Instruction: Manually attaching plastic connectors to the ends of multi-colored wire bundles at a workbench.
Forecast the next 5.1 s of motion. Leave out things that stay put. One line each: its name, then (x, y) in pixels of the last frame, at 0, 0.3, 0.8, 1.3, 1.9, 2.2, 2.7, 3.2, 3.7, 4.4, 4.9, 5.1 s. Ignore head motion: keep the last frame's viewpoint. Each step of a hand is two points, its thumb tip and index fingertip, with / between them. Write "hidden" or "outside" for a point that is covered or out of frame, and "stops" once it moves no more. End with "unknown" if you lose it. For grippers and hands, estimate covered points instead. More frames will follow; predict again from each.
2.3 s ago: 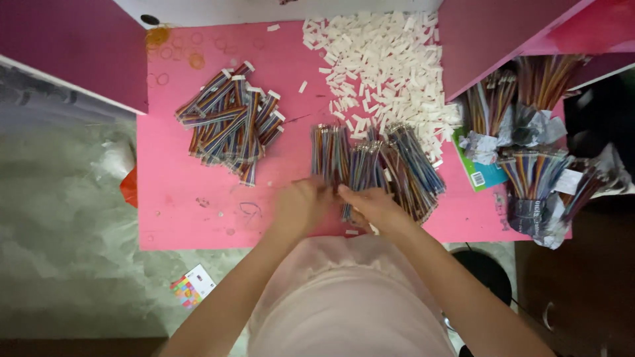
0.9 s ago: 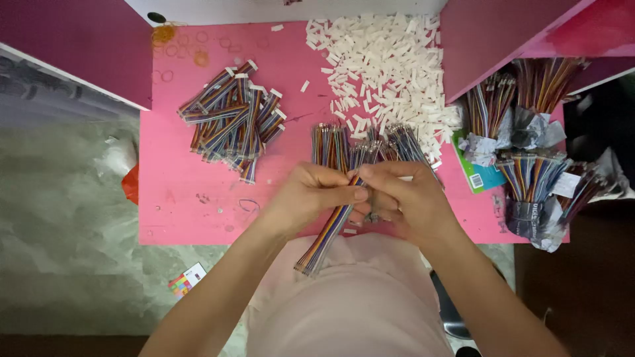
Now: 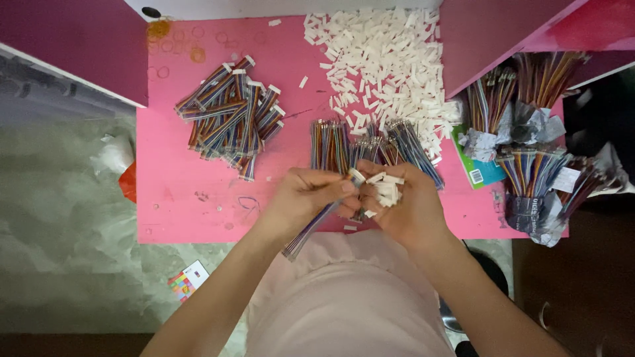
multi-colored ribbon cable: (319, 218) (326, 228) (315, 219) (309, 218) (301, 215) (300, 215) (299, 220) (279, 240) (341, 198) (333, 188) (233, 118) (233, 118)
handful of white plastic connectors: (385, 188) (376, 197) (377, 208) (388, 206) (394, 208) (397, 211) (402, 214) (386, 194) (388, 193) (379, 187) (390, 187) hidden
white plastic connector: hidden hidden (350, 180) (357, 187) (361, 194) (361, 194) (359, 197) (356, 194) (356, 196) (351, 184) (256, 88) (256, 88)
left hand: (348, 186)/(356, 190) (354, 200)/(363, 206) (353, 195)/(363, 199) (351, 197)/(358, 202) (346, 200)/(348, 210) (346, 201)/(344, 210) (346, 206)/(344, 214) (347, 205)/(342, 214) (343, 207)/(338, 218) (337, 193)/(329, 195) (333, 199)/(307, 184) (324, 190)/(319, 193)
right hand: (389, 165)/(362, 164) (374, 169)/(357, 169) (364, 177)/(346, 180) (369, 183)/(356, 184) (373, 186)/(359, 183) (371, 186)/(357, 183) (367, 192)/(358, 188) (359, 194)/(357, 191) (358, 200)/(355, 193) (354, 183)/(349, 181) (381, 158)/(366, 168) (360, 174)/(351, 183)

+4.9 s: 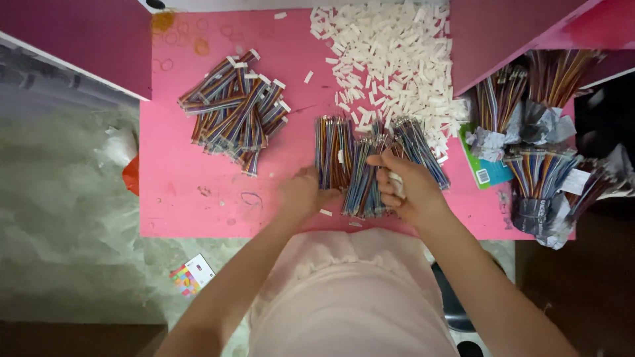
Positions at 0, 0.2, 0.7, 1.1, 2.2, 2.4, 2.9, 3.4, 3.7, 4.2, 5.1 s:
multi-colored ribbon cable: hidden (340, 159) (335, 146) (338, 134) (336, 220) (336, 218) (332, 213) (323, 222) (322, 225) (312, 220) (307, 221)
handful of white plastic connectors: (397, 184) hidden hidden hidden hidden hidden (398, 189) (398, 210) (402, 210) (413, 213) (409, 193)
left hand: (338, 195)/(312, 179) (329, 186)/(324, 188) (342, 172)/(335, 173) (356, 170)/(363, 173) (365, 183)/(370, 186) (365, 180)/(373, 185) (359, 175)/(367, 178) (358, 194)/(367, 198) (358, 202)/(365, 206) (356, 211)/(358, 217) (356, 209)/(356, 217)
right hand: (388, 154)/(373, 164) (367, 170)/(357, 179) (364, 183)/(361, 189) (354, 187)/(360, 200) (377, 158)/(369, 172) (377, 160)/(367, 163) (392, 146)/(362, 159) (378, 190)/(361, 177) (378, 185)/(360, 190) (381, 199)/(372, 194) (377, 202)/(369, 194)

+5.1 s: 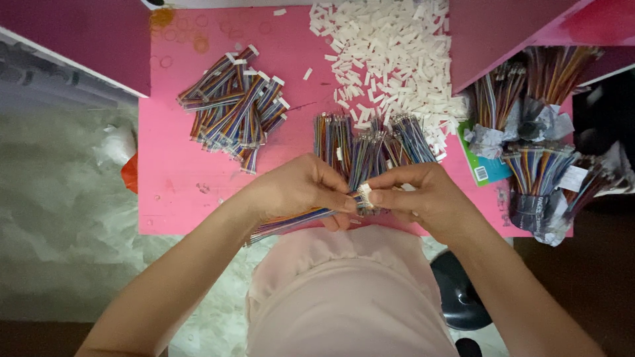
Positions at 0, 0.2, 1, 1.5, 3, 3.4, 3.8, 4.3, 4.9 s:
multi-colored ribbon cable: (303, 217) (306, 224) (342, 185) (336, 183) (239, 104) (239, 104) (239, 104) (239, 104) hidden
multi-colored ribbon cable: hidden hidden hidden hidden (343, 161) (333, 145) (348, 130) (326, 151) (328, 206)
handful of white plastic connectors: (407, 188) (404, 186) (395, 185) (388, 186) hidden hidden hidden hidden hidden
white plastic connector: (366, 193) (364, 186) (356, 183) (352, 177) (258, 72) (258, 72) (258, 72) (258, 72) hidden
left hand: (352, 205)/(353, 213) (355, 204)/(352, 211) (349, 199)/(343, 216) (342, 189)/(333, 195) (341, 198)/(339, 188) (342, 170)/(352, 175) (348, 182)/(364, 175) (326, 143)/(341, 141) (340, 153)/(351, 154)
right hand: (374, 198)/(366, 190) (370, 192)/(367, 185) (362, 191)/(358, 183) (361, 180)/(355, 178) (358, 187)/(360, 198) (352, 197)/(359, 211) (358, 186)/(362, 197) (350, 207)/(356, 218) (363, 206)/(355, 212)

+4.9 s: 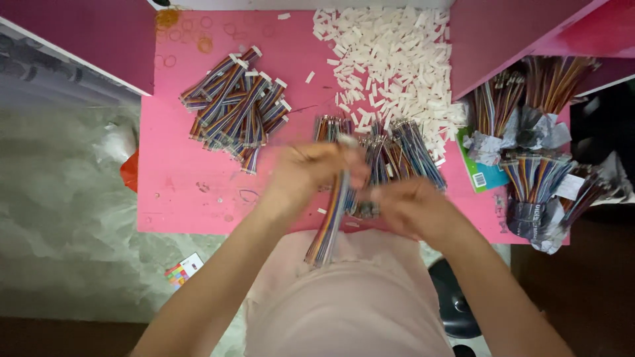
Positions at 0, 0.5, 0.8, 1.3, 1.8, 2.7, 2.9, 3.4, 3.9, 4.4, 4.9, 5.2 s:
multi-colored ribbon cable: (333, 208) (340, 225) (331, 216) (322, 224) (322, 232) (324, 234) (318, 236) (312, 224) (309, 222) (310, 222) (311, 227) (302, 233)
handful of white plastic connectors: hidden hidden (399, 202) (391, 193) (393, 196) (398, 222) (404, 221) (409, 219) (414, 221) (410, 218) (410, 195) (398, 196)
white plastic connector: hidden hidden hidden hidden (376, 185) (361, 198) (364, 203) (373, 204) (371, 206) (368, 203) (373, 203) (364, 193)
left hand: (347, 156)/(358, 157) (367, 187)/(375, 192) (360, 182)/(367, 188) (354, 193)/(361, 199) (356, 206)/(364, 212) (363, 218)/(368, 223) (361, 223)/(360, 233) (357, 212)/(360, 220) (357, 213)/(357, 221) (357, 209)/(358, 219) (363, 215)/(361, 220) (359, 206)/(359, 215)
right hand: (367, 209)/(359, 215) (377, 168)/(367, 171) (384, 162)/(365, 175) (384, 180)/(368, 165) (390, 175)/(377, 178) (376, 201)/(364, 198) (376, 207)/(366, 205) (385, 202)/(373, 197) (382, 206)/(370, 204) (380, 203)/(372, 198) (379, 202)/(371, 205) (368, 199)/(364, 195)

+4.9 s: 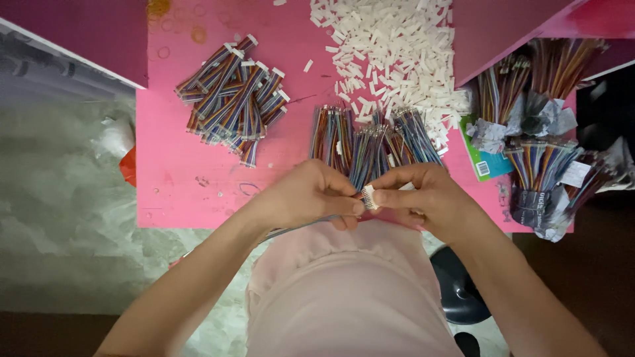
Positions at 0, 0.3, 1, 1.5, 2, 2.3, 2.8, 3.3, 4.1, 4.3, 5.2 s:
multi-colored ribbon cable: (308, 222) (299, 228) (344, 191) (343, 183) (343, 188) (342, 188) (239, 99) (239, 99) (239, 99) hidden hidden
multi-colored ribbon cable: hidden hidden hidden hidden hidden hidden hidden (338, 149) (362, 167) (358, 163) (366, 167)
handful of white plastic connectors: (408, 187) (396, 189) (394, 185) (396, 178) (392, 188) (390, 190) (409, 181) (359, 197) (404, 215) (404, 215) (398, 210)
white plastic connector: (370, 196) (361, 187) (357, 186) (361, 177) (358, 183) (356, 188) (247, 65) (247, 65) (247, 65) hidden hidden
left hand: (360, 209)/(359, 214) (356, 200)/(356, 209) (346, 198)/(337, 213) (355, 190)/(347, 207) (350, 196)/(340, 212) (353, 200)/(343, 214) (308, 160)/(292, 151) (338, 178)/(334, 175) (312, 150)/(329, 154) (351, 168)/(369, 177) (327, 148)/(361, 161)
right hand: (377, 195)/(369, 199) (365, 193)/(361, 189) (364, 192)/(361, 188) (369, 184)/(366, 183) (364, 187)/(358, 186) (361, 189)/(355, 190) (402, 143)/(387, 155) (344, 167)/(343, 187) (391, 199)/(397, 207) (385, 206)/(388, 213) (377, 208)/(384, 213)

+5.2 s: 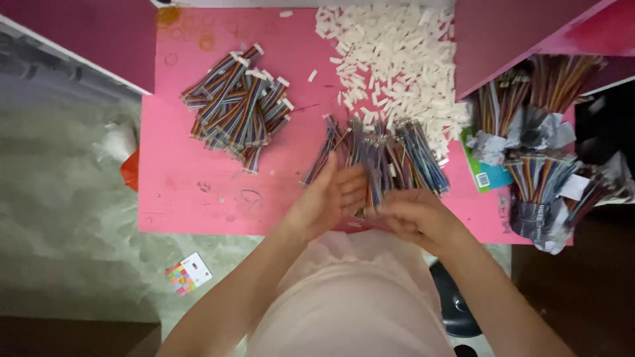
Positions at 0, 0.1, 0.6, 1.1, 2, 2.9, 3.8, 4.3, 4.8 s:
multi-colored ribbon cable: (373, 174) (386, 148) (356, 165) (353, 178) (349, 214) (341, 215) (339, 219) (325, 224) (323, 221)
handful of white plastic connectors: (404, 217) (404, 216) (400, 213) hidden hidden hidden (401, 215) (420, 217) (415, 218)
left hand: (335, 154)/(368, 167) (359, 178)/(380, 181) (360, 162)/(368, 164) (345, 125)/(359, 124) (378, 178)/(385, 179) (371, 177)/(381, 181) (372, 198)/(380, 200) (370, 213)/(371, 220) (373, 210)/(371, 218)
right hand: (384, 214)/(391, 219) (384, 198)/(389, 207) (374, 221)/(379, 229) (369, 229)/(372, 235) (396, 163)/(383, 170) (392, 168)/(384, 177) (387, 180)/(380, 188) (396, 201)/(382, 192) (398, 203)/(381, 193)

